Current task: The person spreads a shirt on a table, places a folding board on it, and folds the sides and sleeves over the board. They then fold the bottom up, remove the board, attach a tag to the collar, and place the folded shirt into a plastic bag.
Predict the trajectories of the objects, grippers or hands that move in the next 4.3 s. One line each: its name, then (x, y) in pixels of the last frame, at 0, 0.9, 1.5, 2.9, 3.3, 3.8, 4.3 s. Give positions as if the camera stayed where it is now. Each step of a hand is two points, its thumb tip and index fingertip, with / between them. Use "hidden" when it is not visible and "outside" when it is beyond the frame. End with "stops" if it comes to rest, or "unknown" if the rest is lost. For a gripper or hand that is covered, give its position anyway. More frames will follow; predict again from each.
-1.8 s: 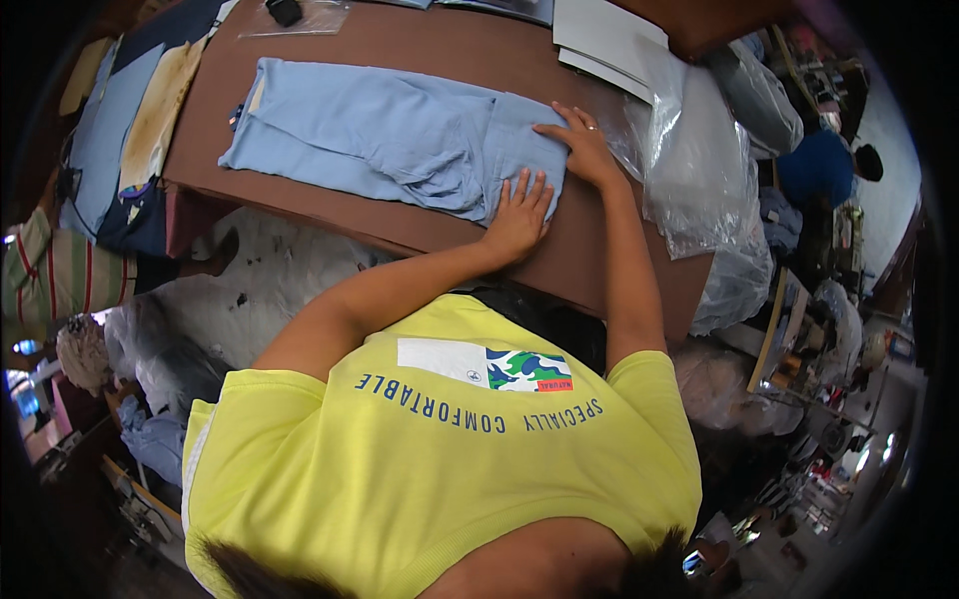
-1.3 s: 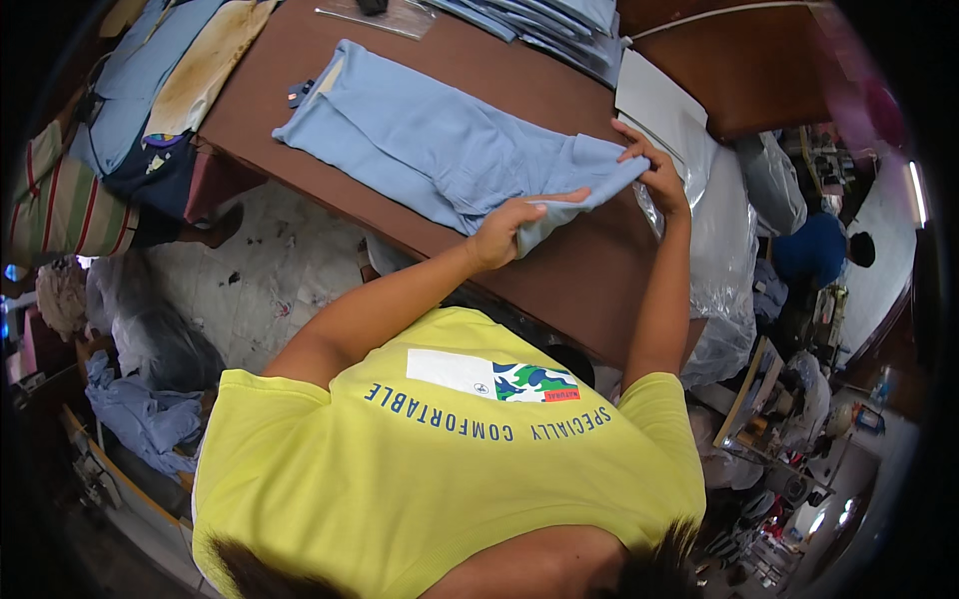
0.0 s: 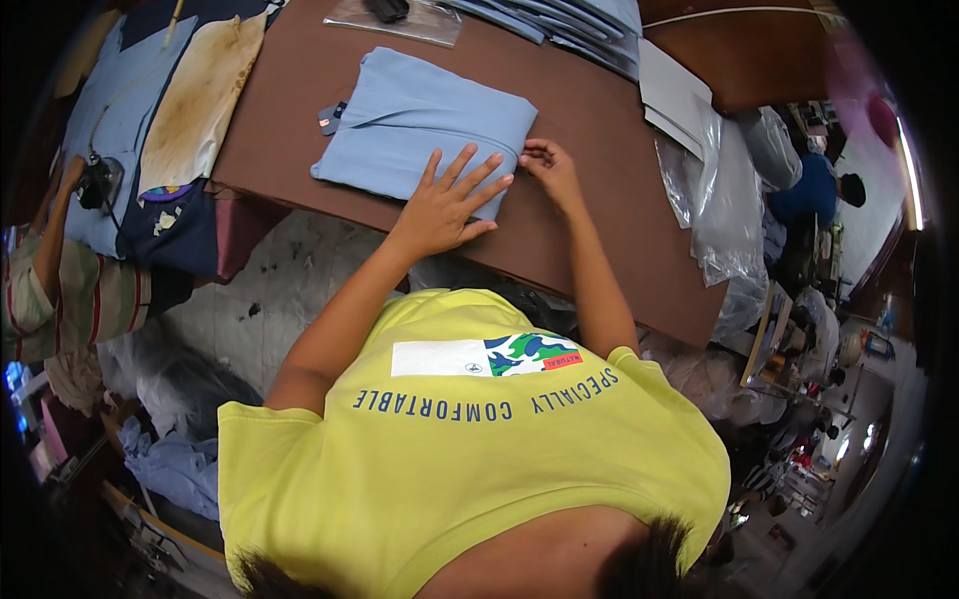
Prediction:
light blue shirt: (426, 132) (425, 131) (425, 131) (430, 136) (551, 187) stops
right hand: (524, 154)/(527, 143) (515, 152)/(518, 146) (511, 180)/(517, 174) (517, 137)/(524, 135) (579, 253)/(577, 252) (573, 230)/(577, 224) (591, 181)/(604, 175)

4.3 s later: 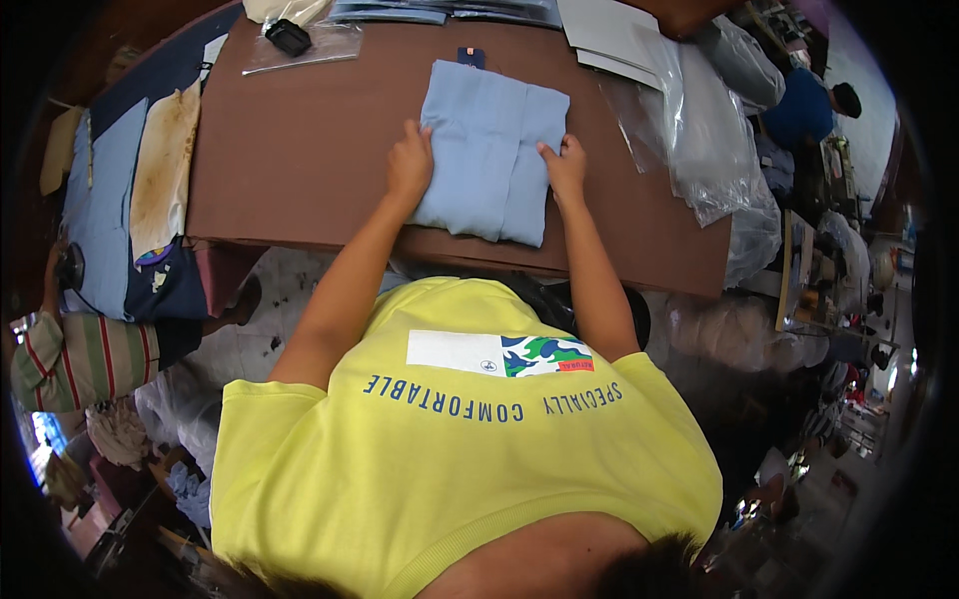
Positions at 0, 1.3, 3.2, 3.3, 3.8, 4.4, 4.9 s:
light blue shirt: (489, 153) (485, 154) (486, 157) (486, 158) (486, 154) (484, 158) (516, 64)
left hand: (431, 131)/(419, 131) (455, 100)/(429, 88) (455, 96)/(453, 91) (451, 94)/(436, 75) (439, 105)/(426, 68) (450, 89)/(434, 73) outside
right hand: (537, 142)/(552, 133) (544, 114)/(552, 119) (542, 107)/(545, 100) (545, 106)/(559, 99) (551, 140)/(569, 124) (537, 117)/(548, 101) (606, 47)/(616, 34)

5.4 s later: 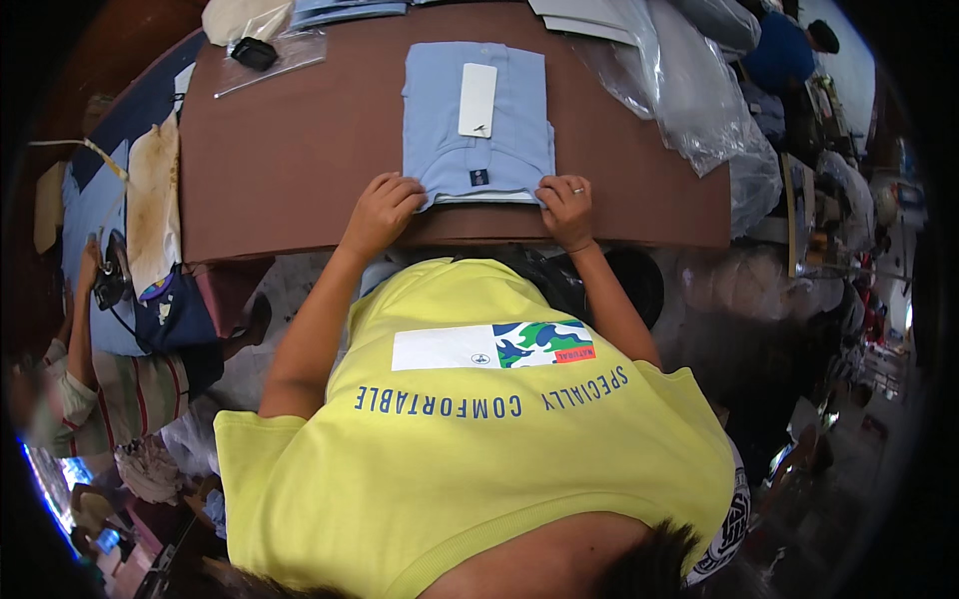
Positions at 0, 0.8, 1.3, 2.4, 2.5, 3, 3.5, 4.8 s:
light blue shirt: (477, 126) (477, 145) stops
navy and white hang tag: (477, 100) (477, 100) (491, 119) (444, 120) (444, 117) (458, 129) stops
left hand: (414, 202)/(422, 194) (435, 131)/(410, 113) (490, 137)/(488, 108) (498, 126)/(511, 123) (501, 127)/(510, 124) (465, 129)/(436, 91) (449, 122)/(422, 85) (428, 96)/(400, 84)
right hand: (546, 197)/(541, 192) (531, 144)/(541, 130) (527, 112)/(529, 112) (522, 115)/(524, 112) (521, 116)/(520, 112) (503, 116)/(503, 101) (463, 134)/(460, 123) (527, 140)/(532, 132)

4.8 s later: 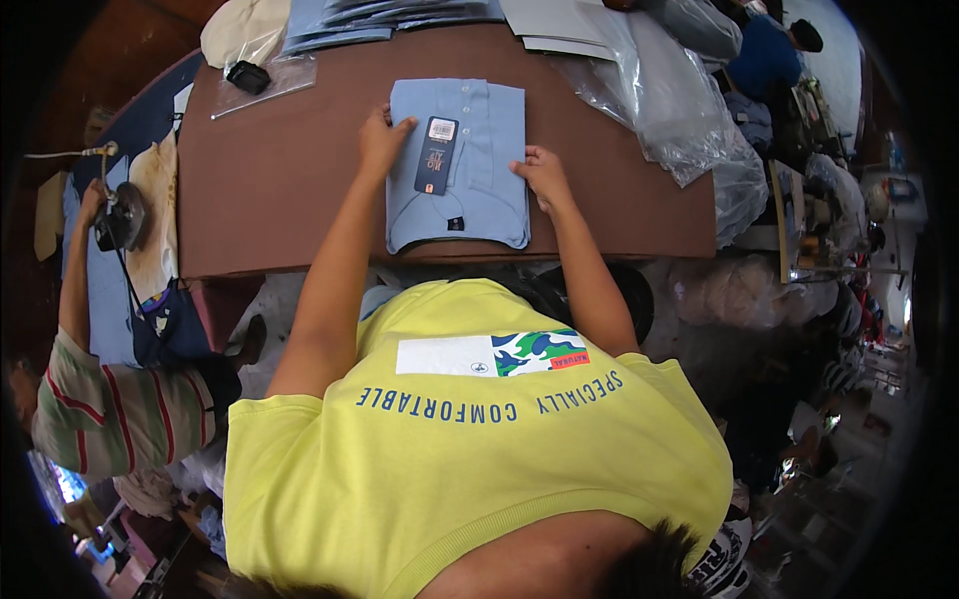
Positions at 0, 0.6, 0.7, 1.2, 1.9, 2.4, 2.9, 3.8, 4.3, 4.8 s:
clear plastic bag: hidden hidden hidden (664, 104) (663, 97) (674, 105) (701, 120) (710, 112) (550, 126) (522, 125)
left hand: (411, 120)/(384, 109) (403, 100)/(385, 105) (401, 100)/(383, 100) (431, 102)/(422, 81) (594, 131)/(610, 118) (633, 165)/(641, 145) unknown
right hand: (506, 159)/(511, 152) (503, 130)/(512, 115) (504, 132)/(512, 117) (591, 104)/(598, 104) (642, 115)/(637, 118) (683, 145)/(679, 142) (749, 156)/(748, 153) (766, 107)/(760, 105) (528, 57)/(526, 55) (553, 90)/(556, 92)

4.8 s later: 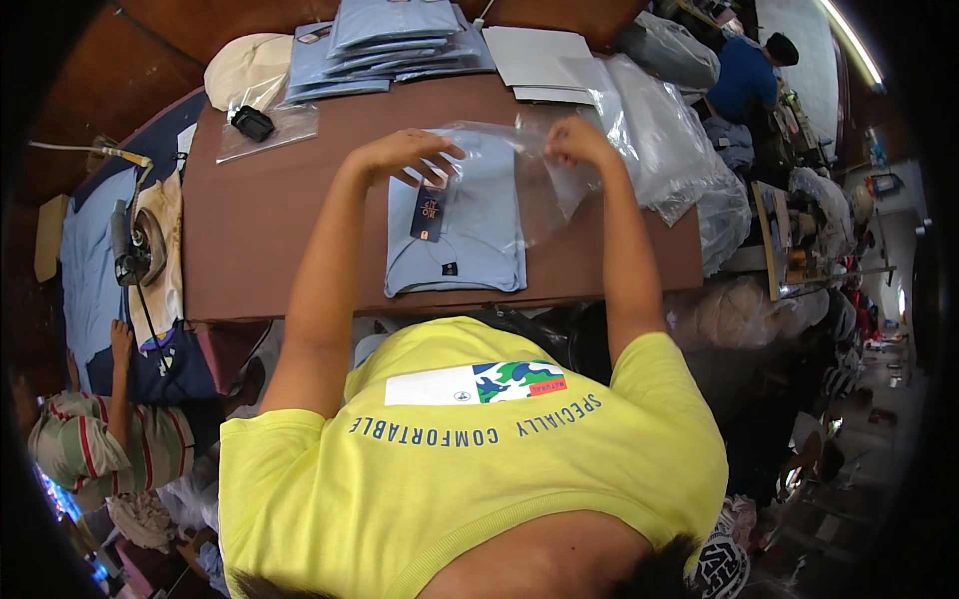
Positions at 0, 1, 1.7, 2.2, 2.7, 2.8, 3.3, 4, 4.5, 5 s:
clear plastic bag: (517, 177) (516, 85) (443, 66) (461, 85) (459, 95) (459, 97) (466, 98) (458, 103) (452, 114) (453, 113)
left hand: (451, 138)/(461, 156) (514, 46)/(528, 38) (406, 115)/(410, 122) (414, 117)/(413, 120) (408, 136)/(398, 133) (408, 139)/(397, 135) (404, 138)/(397, 144) (392, 135)/(392, 143) (386, 164)/(384, 165) (404, 146)/(387, 134)
right hand: (545, 140)/(548, 142) (526, 115)/(495, 135) (499, 93)/(524, 88) (509, 108)/(524, 95) (506, 133)/(511, 126) (506, 137)/(508, 131) (507, 171)/(512, 159) (503, 166)/(509, 146) stops

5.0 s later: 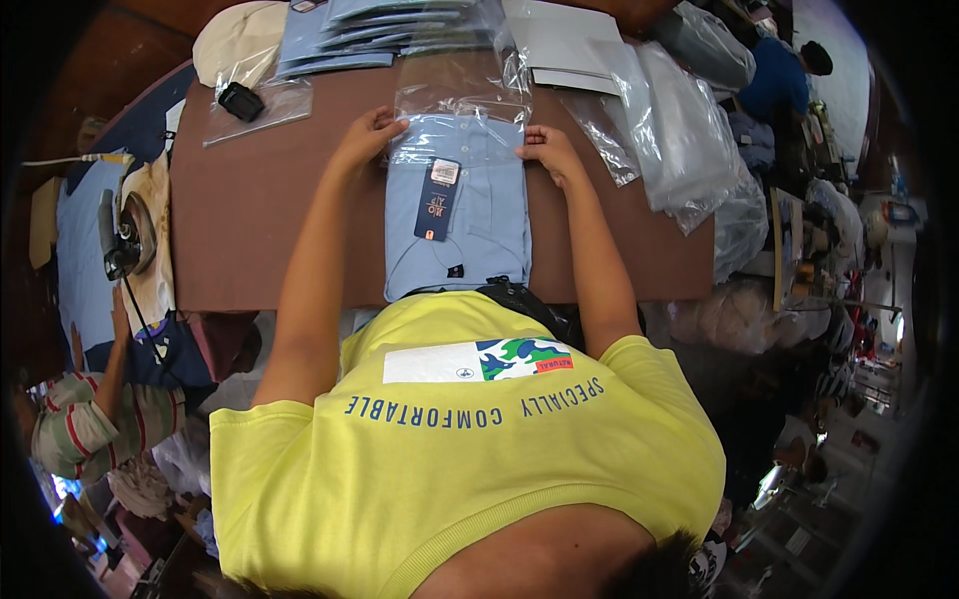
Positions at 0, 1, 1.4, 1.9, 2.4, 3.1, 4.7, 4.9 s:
navy and white hang tag: (437, 199) (437, 199) (437, 199) (430, 226) (432, 226) (433, 224) (425, 234) (425, 234)
clear plastic bag: (463, 93) (445, 123) (446, 128) (443, 128) (444, 129) (444, 128) (437, 156) (435, 154)
left hand: (406, 129)/(388, 112) (392, 178)/(383, 167) (385, 198)/(367, 174) (437, 246)/(442, 224) (438, 247)/(440, 222) (439, 246)/(441, 222) (385, 257)/(377, 234) (378, 220)/(368, 210)
right hand: (516, 151)/(519, 133) (514, 176)/(512, 168) (506, 179)/(516, 157) (461, 195)/(458, 185) (456, 191)/(454, 183) (460, 154)/(463, 152) (531, 219)/(530, 207) (520, 192)/(523, 183)

